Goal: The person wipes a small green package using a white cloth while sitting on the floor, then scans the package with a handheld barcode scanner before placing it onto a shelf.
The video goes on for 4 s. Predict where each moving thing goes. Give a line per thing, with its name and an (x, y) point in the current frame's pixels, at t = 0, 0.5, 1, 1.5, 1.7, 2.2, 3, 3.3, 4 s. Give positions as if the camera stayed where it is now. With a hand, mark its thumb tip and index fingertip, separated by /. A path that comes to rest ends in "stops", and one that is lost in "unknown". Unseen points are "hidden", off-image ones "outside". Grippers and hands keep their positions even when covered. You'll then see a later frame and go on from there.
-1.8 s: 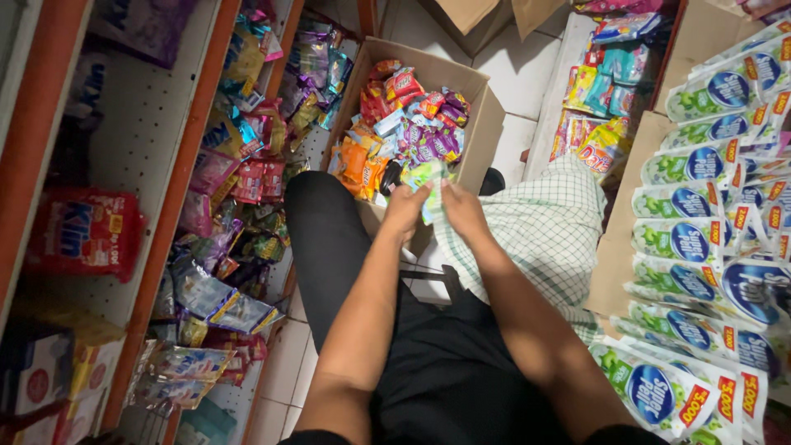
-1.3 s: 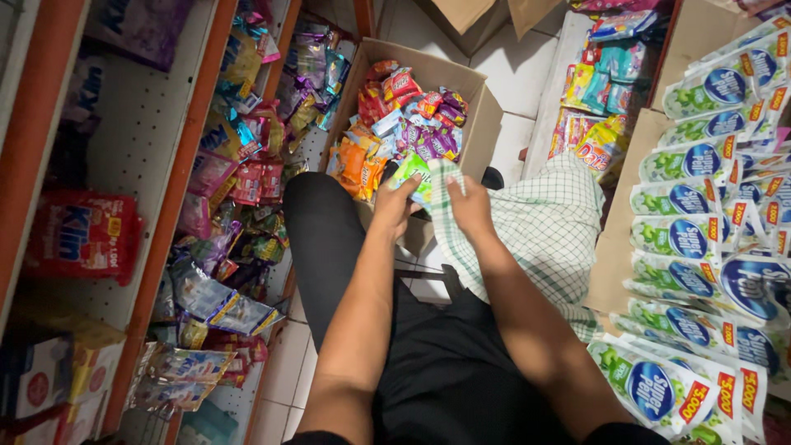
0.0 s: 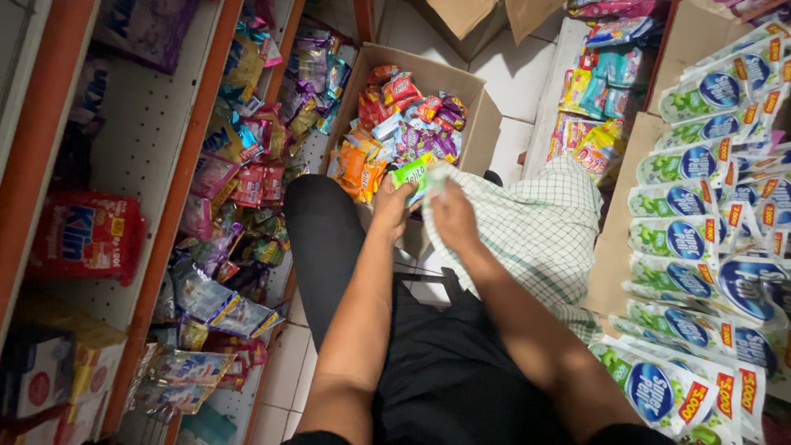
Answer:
small green package: (415, 174) (408, 178) (411, 171) (413, 161) (406, 160) (406, 162) (419, 186) (428, 185) (422, 168)
left hand: (413, 182)/(411, 171) (409, 178)/(419, 172) (405, 172)/(416, 170) (391, 167)/(407, 160) (383, 165)/(403, 161) (382, 168)/(398, 159) (405, 174)/(418, 172) (410, 175)/(419, 185) (421, 183)/(423, 175)
right hand: (436, 194)/(437, 177) (415, 199)/(420, 172) (411, 200)/(420, 171) (420, 192)/(437, 159) (403, 212)/(413, 179) (413, 198)/(429, 166) (450, 174)/(446, 173) (450, 180)/(454, 175) (432, 188)/(438, 169)

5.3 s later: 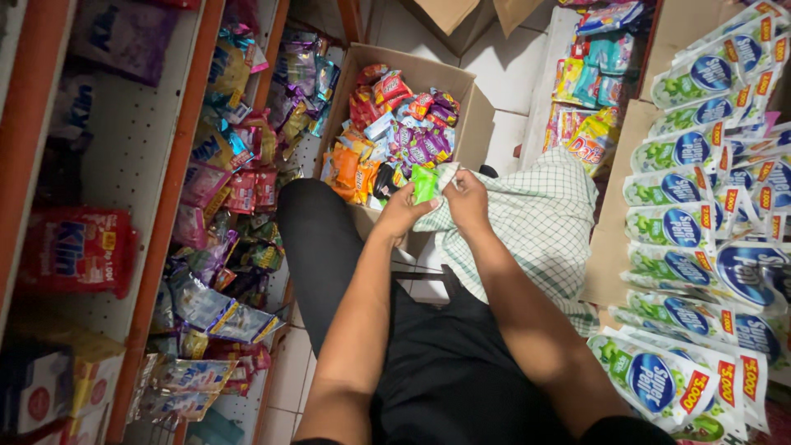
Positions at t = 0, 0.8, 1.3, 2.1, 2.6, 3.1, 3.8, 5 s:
left hand: (435, 203)/(431, 187) (410, 184)/(416, 171) (400, 178)/(410, 188) (412, 187)/(417, 176) (434, 202)/(429, 202) (429, 206)/(432, 192) (425, 193)/(435, 194) (405, 181)/(418, 183)
right hand: (443, 182)/(445, 180) (445, 181)/(440, 175) (429, 196)/(427, 183) (428, 193)/(432, 181) (454, 183)/(449, 177) (439, 186)/(442, 178) (448, 177)/(462, 173) (436, 184)/(429, 181)

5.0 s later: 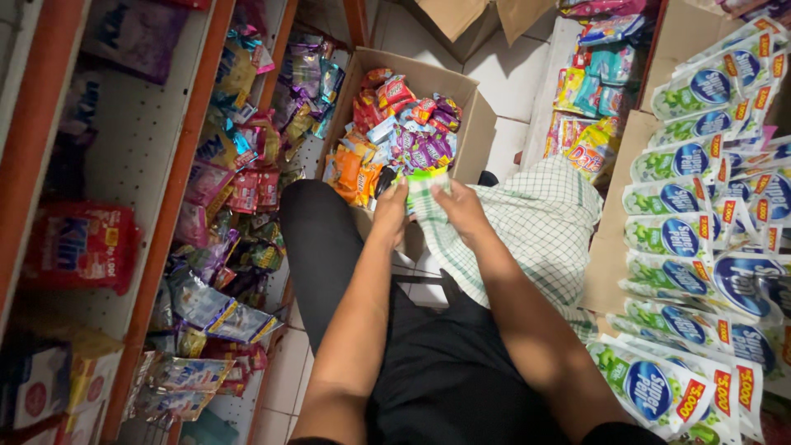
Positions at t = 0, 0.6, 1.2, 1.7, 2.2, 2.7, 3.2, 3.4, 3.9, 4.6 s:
small green package: (424, 177) (409, 189) (403, 178) (361, 174) (378, 167) (386, 174) (382, 183) (391, 183) (387, 202) (378, 221)
white checkered cloth: (525, 232) (518, 231) (519, 229) (533, 233) (542, 229) stops
black handheld barcode scanner: (386, 179) (386, 179) (386, 179) (386, 179) (386, 179) (401, 149) (419, 110) (447, 139) (424, 205) (420, 209)
left hand: (406, 182)/(419, 184) (398, 177)/(408, 182) (405, 183)/(414, 182) (337, 166)/(351, 153) (371, 155)/(374, 148) (386, 164)/(385, 162) (386, 172)/(386, 164) (385, 163)/(389, 166) (377, 174)/(377, 180) (372, 221)/(360, 208)
right hand: (437, 185)/(430, 182) (416, 209)/(414, 188) (408, 205)/(415, 175) (425, 233)/(425, 219) (412, 187)/(415, 177) (400, 176)/(409, 178) (419, 161)/(427, 150) (447, 189)/(450, 170) (434, 226)/(437, 193) (431, 220)/(441, 193)

